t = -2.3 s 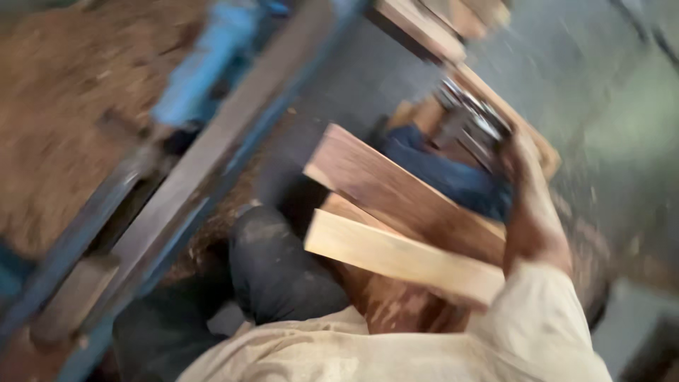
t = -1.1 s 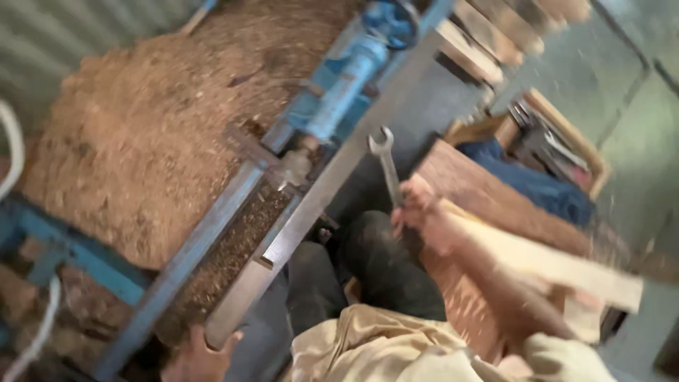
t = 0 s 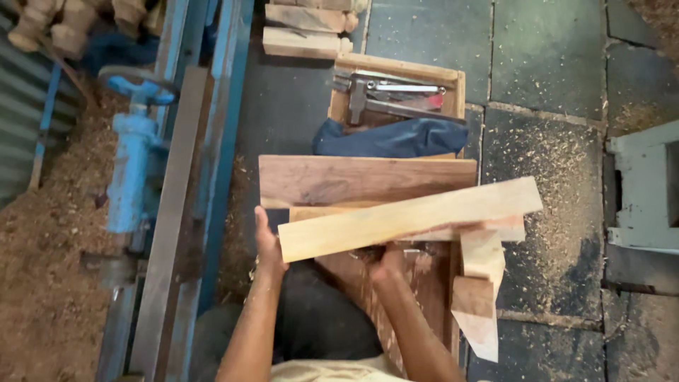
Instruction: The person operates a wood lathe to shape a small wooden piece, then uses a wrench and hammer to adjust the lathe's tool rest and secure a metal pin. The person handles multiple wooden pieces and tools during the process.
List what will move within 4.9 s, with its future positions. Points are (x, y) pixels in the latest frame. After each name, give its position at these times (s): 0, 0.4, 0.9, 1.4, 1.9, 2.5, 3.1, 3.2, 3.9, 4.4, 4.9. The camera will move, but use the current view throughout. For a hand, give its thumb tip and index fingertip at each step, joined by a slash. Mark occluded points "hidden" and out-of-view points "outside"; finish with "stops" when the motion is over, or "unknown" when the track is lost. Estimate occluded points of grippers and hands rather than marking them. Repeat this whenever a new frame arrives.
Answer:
steel open-ended wrench: (384, 250) (388, 238) (332, 302) (255, 259) (240, 229) (239, 219) (230, 214) (223, 207) (241, 165) hidden hidden
pale yellow tapered plank: (408, 219) (433, 207) (442, 205) stops
dark brown grained board: (366, 180) (370, 162) (380, 161) stops
pale pinkish plank: (446, 231) (442, 232) (412, 232) stops
left hand: (257, 208)/(290, 205) (291, 170)/(282, 176) (238, 275)/(200, 254) outside outside outside outside outside outside outside (179, 337)/(123, 323)
right hand: (392, 228)/(379, 226) (403, 212)/(387, 210) (334, 292)/(329, 295) (253, 269)/(256, 266) (238, 235)/(234, 227) (242, 235)/(238, 227) (225, 218)/(231, 203) (225, 210)/(228, 197) (235, 179)/(230, 177) (240, 226)/(237, 211) (414, 308)/(432, 294)

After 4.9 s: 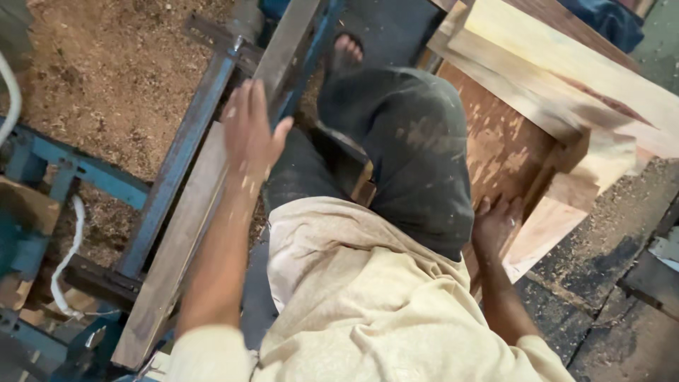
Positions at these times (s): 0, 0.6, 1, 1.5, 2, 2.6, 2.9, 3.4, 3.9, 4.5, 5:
steel open-ended wrench: hidden hidden hidden hidden outside outside (363, 32) (341, 45) (335, 50) stops
left hand: (287, 124)/(252, 84) (281, 123)/(252, 106) (280, 121)/(250, 102) (288, 110)/(258, 96) (284, 115)/(261, 116) (280, 119)/(253, 115) (281, 119)/(254, 117) (281, 117)/(255, 115) (280, 115)/(254, 112) (285, 114)/(259, 108) (286, 117)/(251, 101)
right hand: (485, 196)/(506, 190) (497, 248)/(503, 253) (491, 251)/(488, 250) (465, 182)/(473, 175) (348, 11)/(347, 20) outside (363, 26)/(357, 26) (357, 47)/(347, 47) (346, 59)/(330, 62) (332, 69)/(329, 84) (491, 237)/(503, 219)

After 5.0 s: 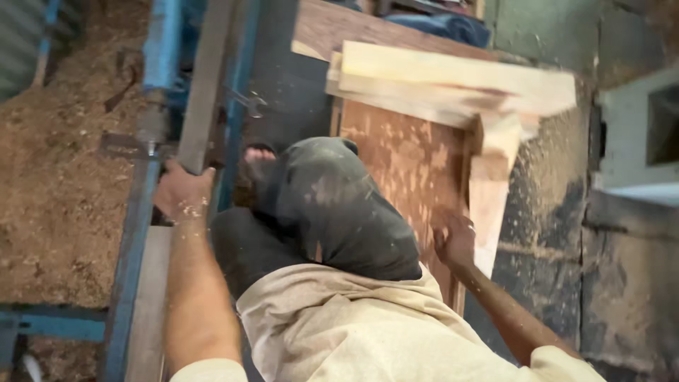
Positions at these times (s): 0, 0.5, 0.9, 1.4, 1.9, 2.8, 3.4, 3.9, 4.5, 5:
steel open-ended wrench: (244, 101) hidden hidden hidden hidden (249, 50) (256, 91) (244, 111) (237, 98) (240, 96)
left hand: (212, 170)/(172, 164) (203, 169)/(159, 166) (207, 175)/(158, 169) (211, 169)/(165, 162) (214, 165)/(171, 157) (208, 172)/(174, 177) stops
right hand: (432, 227)/(436, 208) (457, 241)/(459, 244) (455, 248)/(443, 253) (454, 253)/(437, 255) (456, 257)/(445, 262) (248, 51)/(247, 57) (268, 91)/(271, 90) (253, 113)/(259, 111) (243, 113)/(241, 98) (249, 111)/(241, 95)

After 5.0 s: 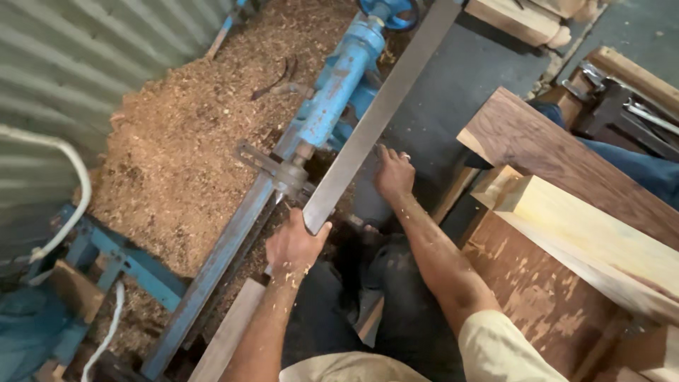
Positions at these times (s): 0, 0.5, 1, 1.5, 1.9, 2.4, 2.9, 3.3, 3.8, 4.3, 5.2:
steel open-ended wrench: (382, 151) (395, 130) (415, 100) (418, 110) (396, 151) (388, 151) (404, 126) (404, 119) (387, 169) (490, 304) hidden
right hand: (383, 163)/(382, 146) (397, 140)/(391, 131) (410, 99)/(411, 91) (425, 108)/(425, 107) (405, 160)/(407, 153) (395, 164)/(398, 159) (403, 134)/(402, 128) (405, 121)/(404, 114) (398, 178)/(404, 176) (478, 313)/(486, 304) (337, 120)/(335, 106)

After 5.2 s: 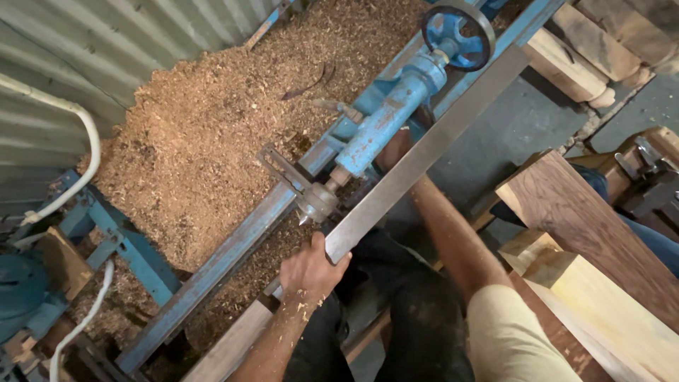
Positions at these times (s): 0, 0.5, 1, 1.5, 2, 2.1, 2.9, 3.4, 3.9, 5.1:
long square wooden blank: (228, 345) (228, 345) (228, 345) (228, 345) (196, 361) (212, 339) (176, 334) (173, 343) (176, 337) (206, 313)
blue lathe tailstock with handwheel: (390, 117) (389, 113) (404, 140) (368, 170) (361, 167) stops
left hand: (348, 255)/(319, 244) (350, 259)/(319, 242) (362, 218)/(342, 200) (330, 256)/(309, 228) outside/(197, 354) (236, 378)/(209, 352) (207, 352)/(175, 322) (210, 366)/(178, 337) (207, 358)/(175, 321) (220, 376)/(182, 334)
right hand: (375, 142)/(376, 127) (391, 170)/(394, 156) (374, 231)/(401, 220) (377, 223)/(406, 218) (385, 214)/(417, 213) (381, 218)/(419, 210) (301, 321)/(305, 292) (303, 332)/(301, 306) (302, 335)/(300, 306) (298, 349)/(309, 311)

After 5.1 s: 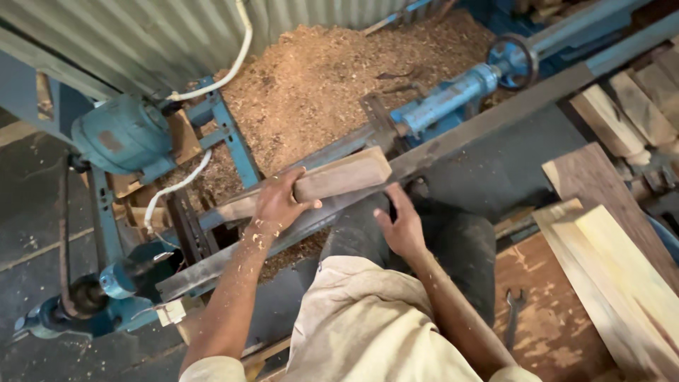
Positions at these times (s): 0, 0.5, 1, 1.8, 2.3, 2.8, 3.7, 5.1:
long square wooden blank: (297, 189) (306, 208) (306, 204) (403, 140) (428, 179) (412, 216) (425, 233) (437, 231)
left hand: (322, 209)/(304, 171) (342, 216)/(335, 183) (345, 210)/(329, 185) (427, 192)/(402, 146) (456, 198)/(441, 174) (432, 226)/(418, 205) (452, 244)/(440, 219) (462, 249)/(453, 220)
right hand: (380, 214)/(395, 189) (403, 232)/(419, 210) (393, 246)/(402, 227) (578, 229)/(580, 221) outside outside outside unknown

